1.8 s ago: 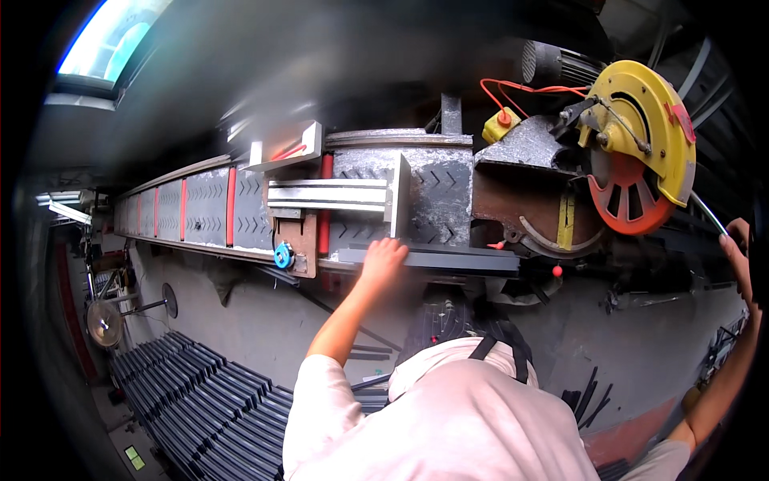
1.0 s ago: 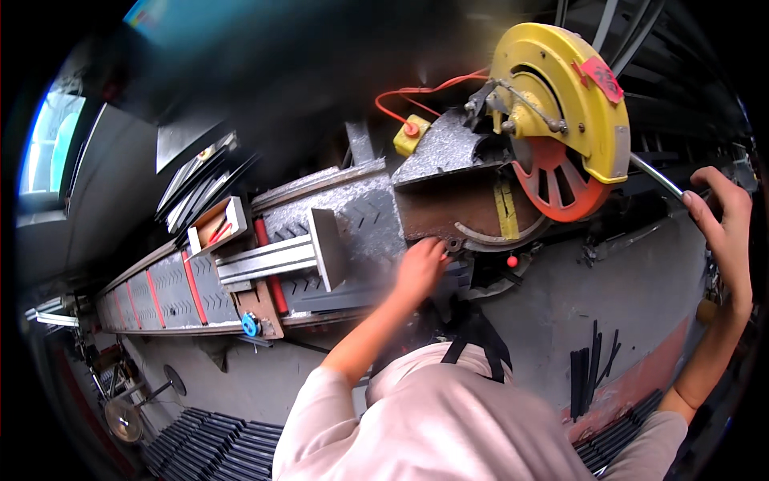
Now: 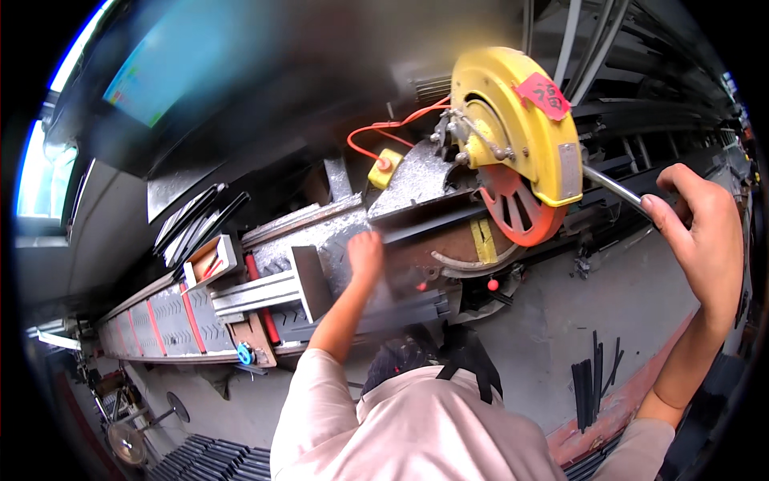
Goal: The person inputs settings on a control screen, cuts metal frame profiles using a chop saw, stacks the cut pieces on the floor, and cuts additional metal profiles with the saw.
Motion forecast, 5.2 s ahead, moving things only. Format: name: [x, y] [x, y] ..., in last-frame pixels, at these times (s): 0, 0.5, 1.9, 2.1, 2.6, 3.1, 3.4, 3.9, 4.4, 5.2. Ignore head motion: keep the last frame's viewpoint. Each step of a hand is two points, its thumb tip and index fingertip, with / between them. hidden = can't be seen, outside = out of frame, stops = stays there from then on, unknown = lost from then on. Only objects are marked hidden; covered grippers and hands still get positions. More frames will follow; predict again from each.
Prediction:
yellow chop saw head with handle: [517, 132] [508, 130] [501, 199] [499, 201] [507, 201] [511, 192] [510, 198] [503, 197] [511, 176] [503, 135]
dark grey metal profile: [427, 226] [405, 223] [396, 218] [400, 217] [406, 218] [401, 216] [402, 217] [405, 213] [407, 213] [390, 319]
left hand: [379, 241]/[379, 239] [359, 240]/[353, 235] [350, 241]/[343, 233] [352, 242]/[344, 232] [353, 237]/[348, 231] [358, 231]/[354, 228] [356, 234]/[353, 230] [360, 238]/[352, 228] [356, 233]/[352, 227] [335, 338]/[330, 330]
right hand: [656, 199]/[674, 198] [663, 192]/[676, 192] [545, 324]/[557, 319] [543, 323]/[554, 319] [541, 320]/[551, 317] [542, 315]/[551, 312] [540, 315]/[549, 313] [535, 312]/[543, 310] [587, 312]/[601, 305] [645, 198]/[658, 203]

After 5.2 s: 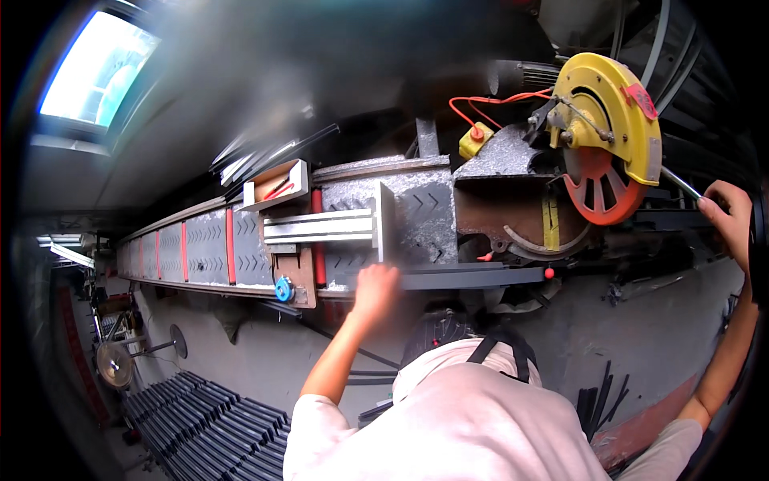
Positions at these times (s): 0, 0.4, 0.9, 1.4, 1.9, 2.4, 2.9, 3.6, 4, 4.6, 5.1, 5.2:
yellow chop saw head with handle: [607, 126] [607, 126] [617, 123] [634, 118] [625, 120] [613, 122] [616, 125] [600, 181] [576, 195] stops
dark grey metal profile: [457, 279] [413, 265] [435, 260] stops
dark grey metal profile: hidden hidden hidden [551, 189] [495, 206] [486, 192] [487, 190] [483, 190] [470, 190] stops
left hand: [393, 288]/[391, 278] [362, 274]/[362, 259] [510, 261]/[505, 252] [557, 207]/[557, 196] [446, 206]/[444, 205] [430, 196]/[428, 195] [447, 194]/[447, 191] [442, 193]/[439, 190] [435, 198]/[432, 189] stops
right hand: [703, 201]/[710, 210] [708, 208]/[715, 214] [710, 196]/[717, 208] [712, 190]/[721, 204] [711, 192]/[720, 202] [705, 187]/[715, 198] [713, 195]/[721, 206] [622, 312]/[633, 307] [593, 316]/[603, 316] [591, 316]/[600, 316] stops

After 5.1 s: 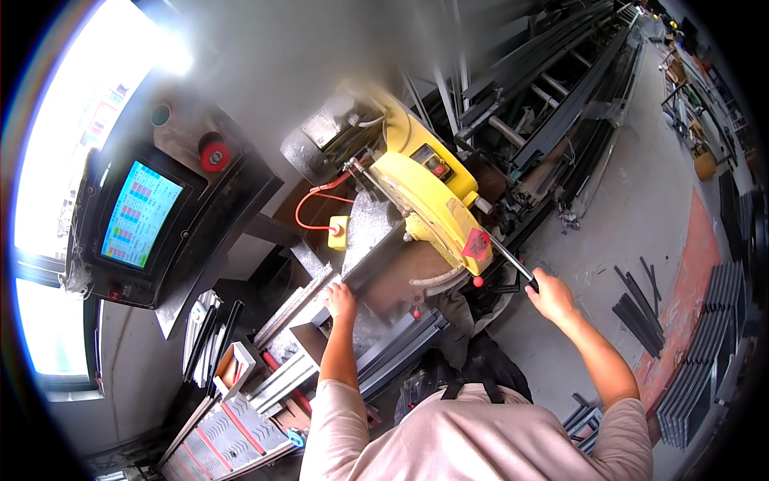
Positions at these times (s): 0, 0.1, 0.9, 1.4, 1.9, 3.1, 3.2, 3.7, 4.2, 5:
yellow chop saw head with handle: [434, 212] [434, 212] [435, 212] [435, 212] [429, 201] [397, 155] stops
dark grey metal profile: [371, 265] [371, 264] [372, 263] [371, 263] [375, 264] [425, 364] [432, 374] [430, 376] [384, 364] hidden
left hand: [353, 297]/[341, 289] [352, 296]/[342, 289] [352, 296]/[342, 288] [350, 294]/[342, 288] [353, 295]/[343, 287] [413, 403]/[400, 399] [424, 412]/[412, 408] [414, 408]/[407, 404] [370, 387]/[364, 377] [393, 361]/[419, 339]
right hand: [529, 289]/[536, 280] [528, 289]/[536, 280] [525, 289]/[534, 281] [523, 288]/[531, 281] [539, 276]/[553, 264] [471, 232]/[449, 217] [466, 233]/[445, 218] [518, 275]/[504, 258] [426, 362]/[391, 342] [405, 352]/[401, 332]

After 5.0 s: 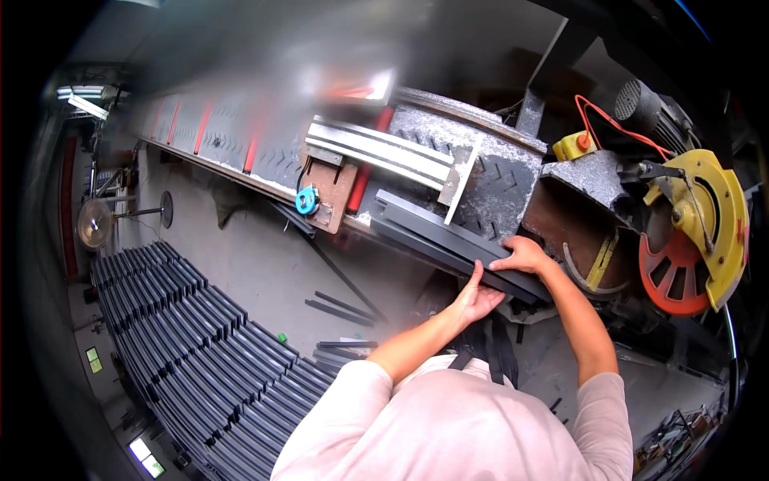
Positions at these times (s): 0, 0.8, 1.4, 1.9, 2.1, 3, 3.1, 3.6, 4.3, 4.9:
small bundle of dark grey profiles: [457, 247] [477, 300] [423, 404] [372, 455] [358, 474] outside outside outside outside outside
left hand: [476, 262]/[501, 272] [522, 309]/[533, 301] [428, 399]/[440, 375] [380, 467]/[380, 444] outside/[368, 468] outside/[372, 479] outside/[376, 476] outside outside/[409, 477] [415, 474]/[417, 461]
right hand: [493, 271]/[502, 251] [526, 330]/[531, 289] [486, 410]/[467, 377] [425, 461]/[391, 447] [407, 479]/[373, 470] [394, 480]/[376, 474] [394, 479]/[385, 468] outside outside/[419, 474] [432, 480]/[427, 464]

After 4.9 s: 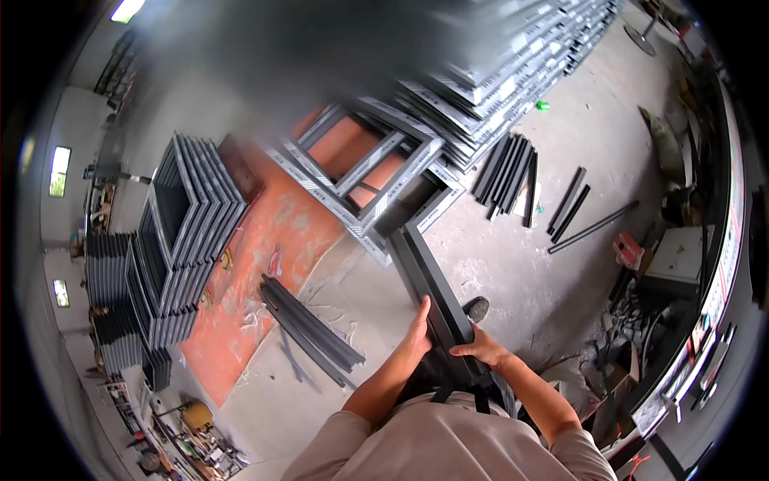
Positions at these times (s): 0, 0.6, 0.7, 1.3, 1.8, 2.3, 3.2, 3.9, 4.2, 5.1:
small bundle of dark grey profiles: [436, 301] [479, 298] [477, 300] [437, 274] [440, 270] [445, 272] [446, 265] stops
left hand: [425, 297]/[447, 300] [457, 292]/[471, 299] [457, 293]/[469, 303] [420, 282]/[425, 293] [426, 280]/[423, 285] [431, 277]/[428, 277] [383, 336]/[368, 332] [489, 313]/[479, 289] [487, 301]/[471, 289] [493, 226]/[488, 228]
right hand: [450, 352]/[456, 326] [475, 344]/[484, 325] [472, 341]/[481, 327] [424, 309]/[439, 302] [433, 310]/[443, 301] [446, 296]/[455, 289] [457, 357]/[466, 351] [501, 374]/[503, 376] [525, 346]/[523, 351] [522, 239]/[521, 239]

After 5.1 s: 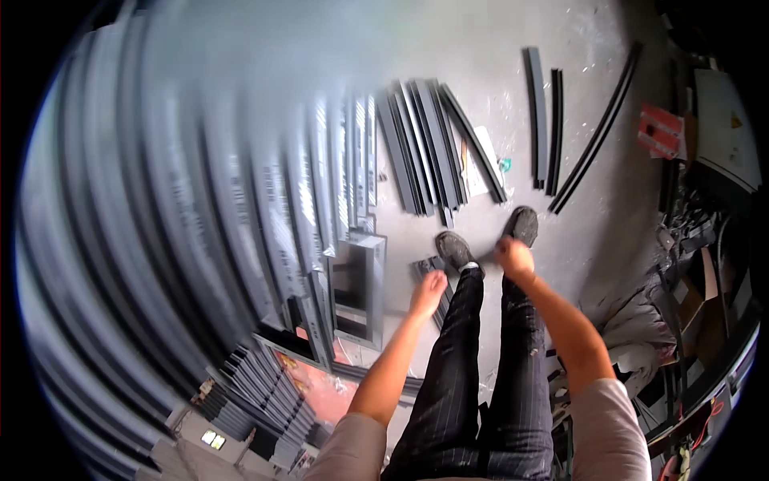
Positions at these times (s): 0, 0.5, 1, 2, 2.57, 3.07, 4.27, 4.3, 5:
wide bundle of black and grey profiles: [435, 144] [461, 168] [458, 166] [477, 182] [481, 253] [487, 262] [661, 360] [668, 372] [681, 458]
left hand: [452, 276]/[450, 273] [447, 183]/[433, 182] [447, 179]/[436, 181] [470, 175]/[474, 178] [478, 289]/[478, 292] [484, 274]/[492, 292] [609, 395]/[603, 333] [614, 404]/[611, 344] [661, 479]/[675, 453]
right hand: [506, 252]/[507, 245] [502, 182]/[510, 173] [479, 181]/[482, 174] [475, 185]/[490, 165] [483, 305]/[507, 271] [489, 296]/[510, 274] [581, 433]/[637, 369] [583, 443]/[641, 381] outside/[661, 466]

